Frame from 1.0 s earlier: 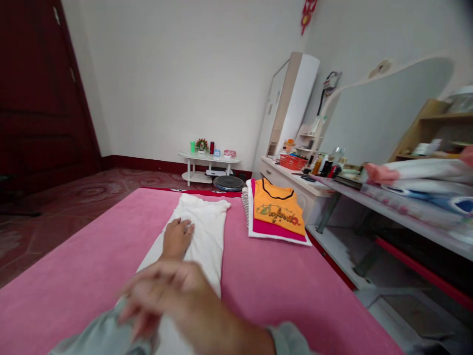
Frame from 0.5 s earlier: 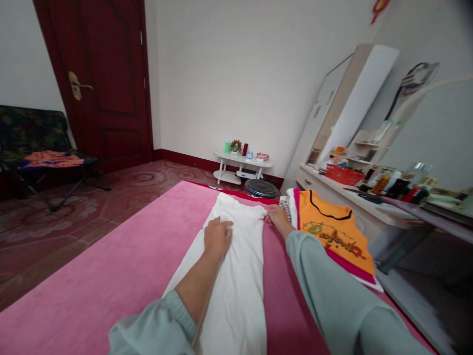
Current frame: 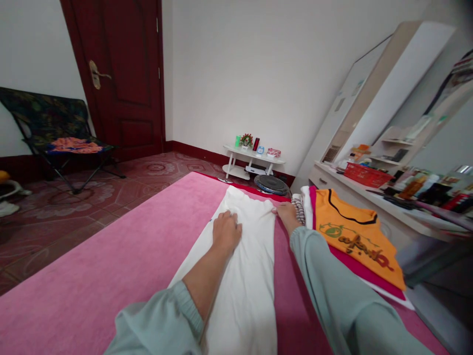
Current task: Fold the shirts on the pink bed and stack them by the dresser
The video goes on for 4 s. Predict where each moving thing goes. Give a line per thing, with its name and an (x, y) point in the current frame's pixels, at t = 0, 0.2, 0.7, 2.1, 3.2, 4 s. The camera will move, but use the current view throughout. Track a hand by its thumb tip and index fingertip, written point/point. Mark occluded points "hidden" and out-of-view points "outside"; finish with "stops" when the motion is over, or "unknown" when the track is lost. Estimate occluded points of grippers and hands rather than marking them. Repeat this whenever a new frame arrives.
white Popeye T-shirt: (244, 266) (243, 266) (243, 267) outside outside outside
left hand: (240, 223)/(238, 218) (239, 224)/(238, 220) (231, 223)/(234, 218) (200, 337)/(220, 286) outside/(204, 326) outside/(202, 317)
right hand: (276, 206)/(277, 203) (272, 202)/(268, 196) (261, 204)/(260, 198) outside outside outside

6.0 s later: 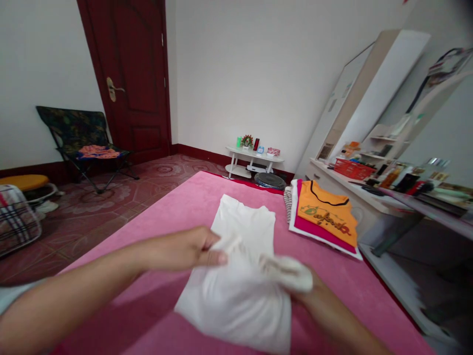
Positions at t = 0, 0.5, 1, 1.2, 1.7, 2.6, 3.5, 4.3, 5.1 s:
white Popeye T-shirt: (241, 271) (247, 234) stops
left hand: (229, 261)/(222, 276) (241, 225)/(237, 213) (257, 244)/(256, 227) (254, 237)/(253, 222) (248, 217)/(242, 206) (231, 209)/(234, 204) (248, 216)/(246, 207) (244, 241)/(241, 225) (229, 214)/(226, 203)
right hand: (270, 266)/(262, 281) (264, 225)/(265, 218) (267, 225)/(263, 214) (256, 224)/(254, 214) (259, 218)/(260, 214) (265, 216)/(258, 211) (252, 216)/(257, 208) (245, 238)/(253, 225) (252, 257)/(258, 240)

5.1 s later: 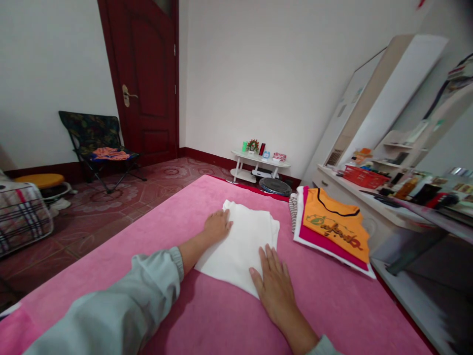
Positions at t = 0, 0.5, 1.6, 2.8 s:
left hand: (231, 221)/(228, 210) (226, 206)/(223, 205) unknown

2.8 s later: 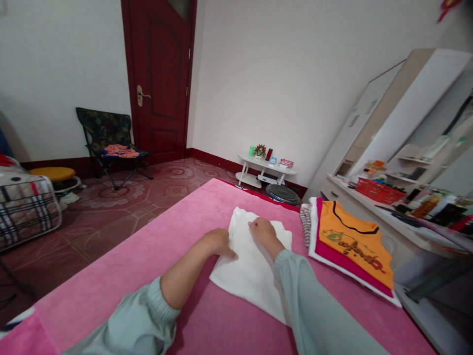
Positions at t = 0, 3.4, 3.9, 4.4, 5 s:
white Popeye T-shirt: (251, 258) (273, 272) (273, 272) (269, 273) (276, 271)
left hand: (235, 260)/(230, 250) (270, 269)/(270, 254) (270, 271)/(269, 254) (242, 245)/(231, 247) (273, 257)/(267, 254)

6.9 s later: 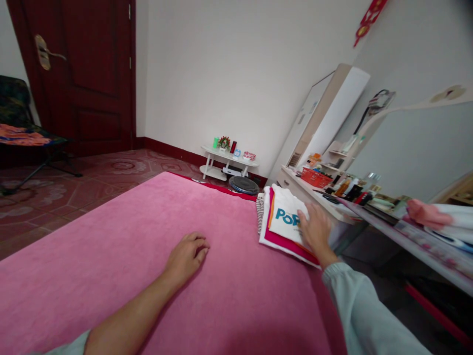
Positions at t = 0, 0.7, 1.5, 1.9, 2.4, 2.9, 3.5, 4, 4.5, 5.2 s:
white Popeye T-shirt: (290, 217) (290, 217) (290, 217) (290, 217) (290, 217) (290, 217) (290, 217) (290, 217) (292, 220) (245, 233)
left hand: (204, 249)/(209, 250) (204, 254)/(209, 250) (202, 252)/(208, 250) (203, 251)/(208, 249) (203, 251)/(208, 250) (203, 251)/(208, 250) (205, 252)/(209, 249) (215, 239)/(213, 240) (214, 239)/(212, 243) (198, 227)/(196, 220)
right hand: (298, 216)/(302, 207) (249, 265)/(249, 257) (253, 265)/(250, 258) (256, 262)/(252, 257) (257, 262)/(252, 257) (256, 263)/(252, 258) (256, 266)/(253, 259) (299, 215)/(296, 213) (297, 214)/(300, 210) (214, 241)/(207, 241)

